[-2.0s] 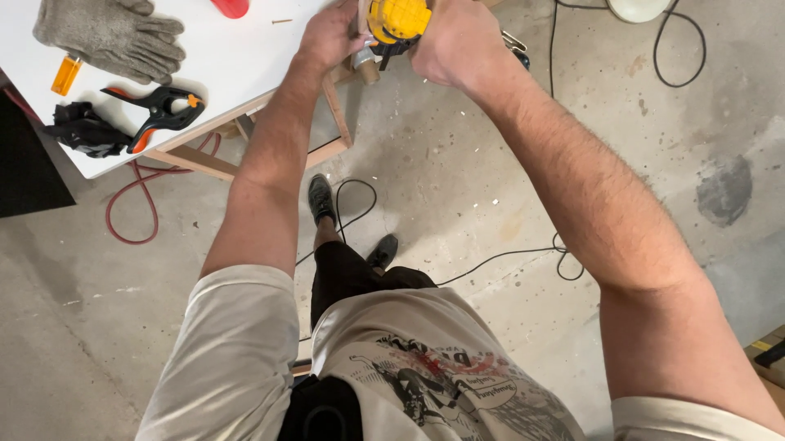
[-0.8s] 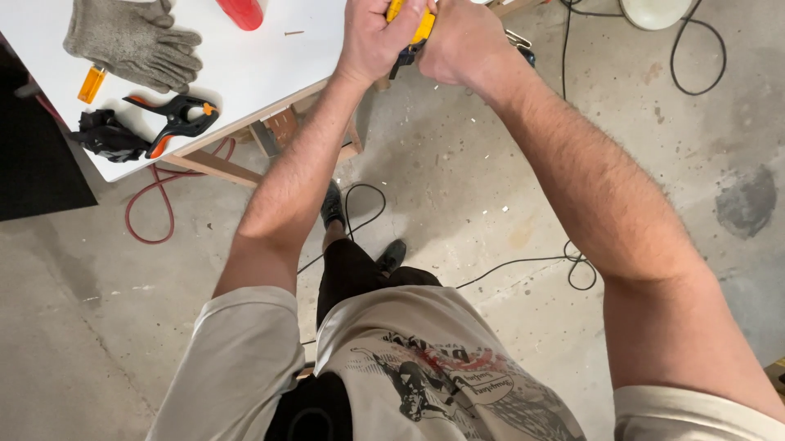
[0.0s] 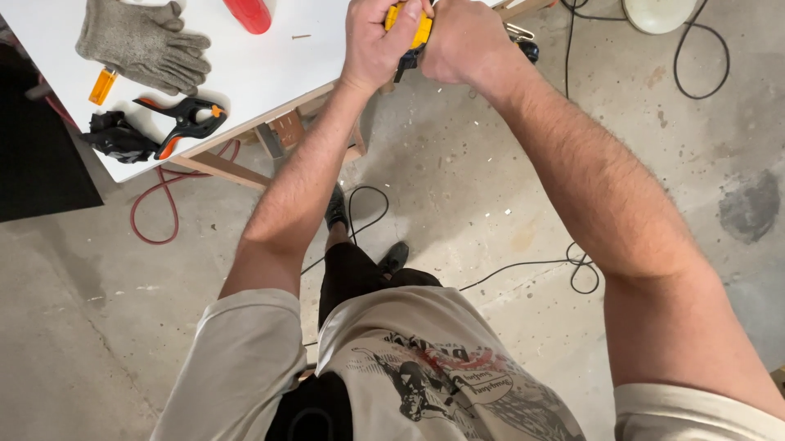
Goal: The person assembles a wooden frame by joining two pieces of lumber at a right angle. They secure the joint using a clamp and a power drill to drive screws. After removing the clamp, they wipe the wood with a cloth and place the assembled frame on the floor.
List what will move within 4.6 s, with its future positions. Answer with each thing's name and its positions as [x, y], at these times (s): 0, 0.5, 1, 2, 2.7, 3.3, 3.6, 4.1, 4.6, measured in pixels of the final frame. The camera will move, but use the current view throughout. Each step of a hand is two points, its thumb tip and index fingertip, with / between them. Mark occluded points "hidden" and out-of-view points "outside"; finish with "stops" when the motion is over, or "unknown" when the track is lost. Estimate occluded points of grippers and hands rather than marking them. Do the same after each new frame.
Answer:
yellow cordless drill: [411, 26] [411, 27] [420, 39] [449, 198] [471, 190] [428, 119] [422, 55] [415, 32] [416, 34]
small screw: [300, 37] [300, 37] [300, 37] [362, 88] [388, 83] [386, 50] hidden hidden hidden
left hand: [414, 2]/[426, 16] [416, 5]/[427, 18] [334, 27]/[341, 9] [356, 84]/[355, 82] [385, 80]/[381, 80] [379, 55]/[384, 54] [373, 54]/[375, 53] outside outside
right hand: [443, 55]/[441, 48] [442, 55]/[442, 49] [433, 65]/[441, 54] [431, 201]/[440, 185] [453, 195]/[464, 178] [431, 146]/[442, 115] [422, 90]/[438, 74] [432, 62]/[435, 56] [433, 64]/[438, 52]

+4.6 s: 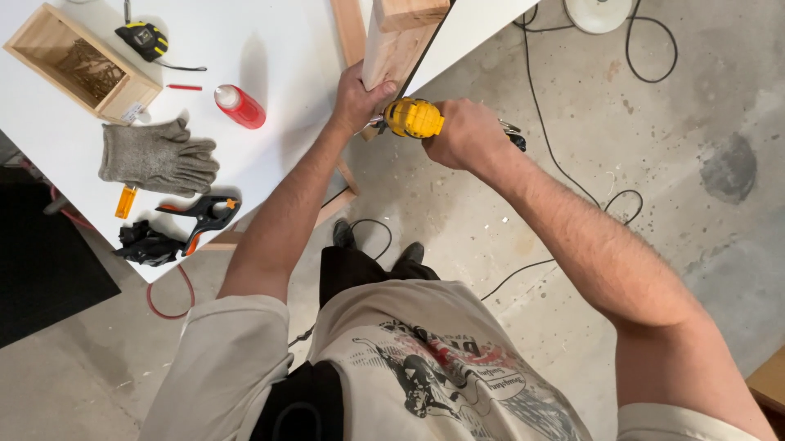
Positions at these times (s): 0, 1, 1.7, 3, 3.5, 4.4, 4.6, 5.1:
yellow cordless drill: [415, 119] [412, 126] [411, 126] [413, 120] [411, 119] [402, 185] [436, 237] [392, 247]
left hand: [396, 85]/[395, 73] [397, 86]/[395, 69] [397, 85]/[395, 69] [399, 83]/[395, 66] [399, 84]/[396, 66] [397, 79]/[392, 68] [393, 80]/[390, 67] [336, 237]/[343, 229]
right hand: [434, 141]/[436, 129] [436, 144]/[428, 125] [436, 145]/[432, 127] [434, 136]/[433, 126] [432, 137]/[432, 125] [430, 178]/[425, 166] [453, 241]/[441, 223] [390, 265]/[386, 238]

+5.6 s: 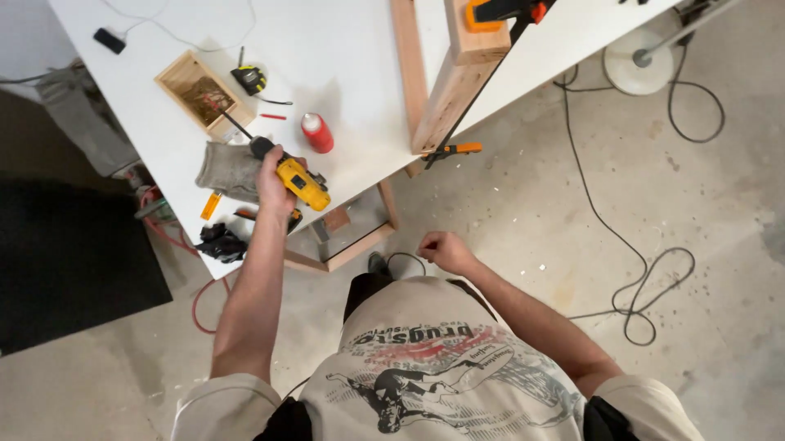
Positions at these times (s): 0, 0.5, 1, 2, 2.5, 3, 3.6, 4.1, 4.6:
yellow cordless drill: [296, 179] [287, 172] [284, 158] stops
long black and orange bar clamp: [488, 76] [488, 76] [496, 57] [472, 120] [570, 95] outside outside outside outside
left hand: [282, 146]/[286, 155] [270, 138]/[280, 145] [424, 82]/[415, 32] [539, 2]/outside [531, 45]/outside [528, 39]/outside [526, 28]/outside [298, 157]/[298, 160] [225, 245]/[212, 244]
right hand: [420, 250]/[419, 250] [466, 207]/[465, 211] [456, 136]/[457, 142] [469, 182]/[459, 179] [567, 235]/[543, 228] [603, 91]/[609, 108] [542, 20]/[568, 3] [568, 21]/[568, 28] [453, 191]/[451, 192]

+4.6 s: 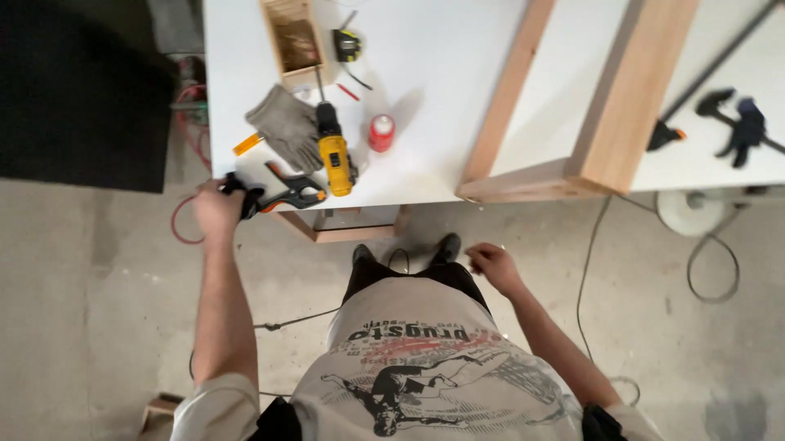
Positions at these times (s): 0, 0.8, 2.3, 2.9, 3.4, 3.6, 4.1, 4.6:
black patterned cloth: [243, 196] [441, 250] [445, 222] [502, 251] [518, 301] [555, 296] [599, 291] [620, 276]
left hand: [238, 192]/[226, 183] [439, 255]/[451, 251] [664, 182]/[608, 159] [700, 171]/[663, 158] [613, 199]/[632, 174] [560, 302]/[575, 267] [624, 269]/[596, 251] [631, 277]/[645, 250]
right hand: [471, 253]/[468, 252] [452, 237]/[449, 236] [465, 206]/[465, 207] [519, 241]/[516, 235] [549, 297]/[549, 281] [581, 300]/[583, 284] [631, 298]/[633, 284] [637, 270]/[640, 258]

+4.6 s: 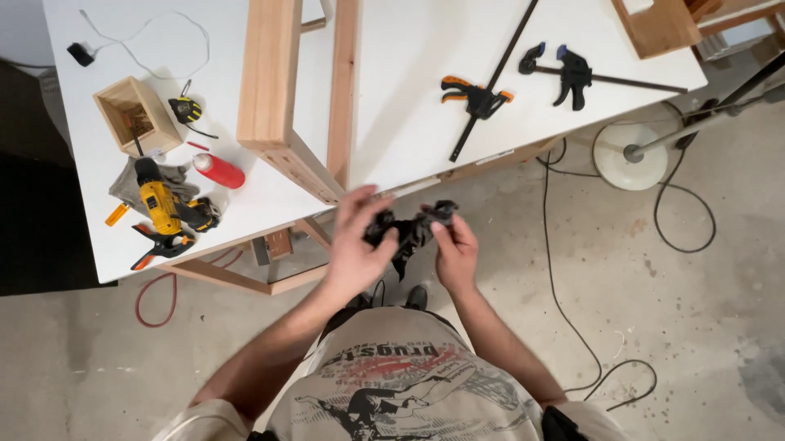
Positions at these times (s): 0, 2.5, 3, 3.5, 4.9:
wooden frame: [288, 80] hidden hidden [249, 126] [265, 101]
black patterned cloth: [408, 230] [413, 123] [407, 116] [394, 122] [256, 86]
right hand: [434, 222]/[433, 210] [394, 66]/[396, 63] [428, 65]/[432, 66] [407, 113]/[407, 105] [256, 88]/[250, 70]

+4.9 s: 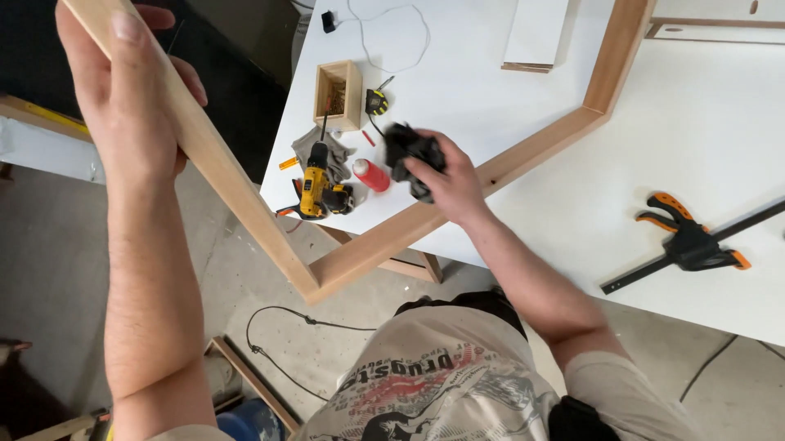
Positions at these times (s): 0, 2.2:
wooden frame: [380, 239] [427, 220]
black patterned cloth: [412, 157] [542, 234]
left hand: [130, 22]/outside [245, 206]/[247, 199]
right hand: [410, 160]/[415, 138] [553, 231]/[552, 220]

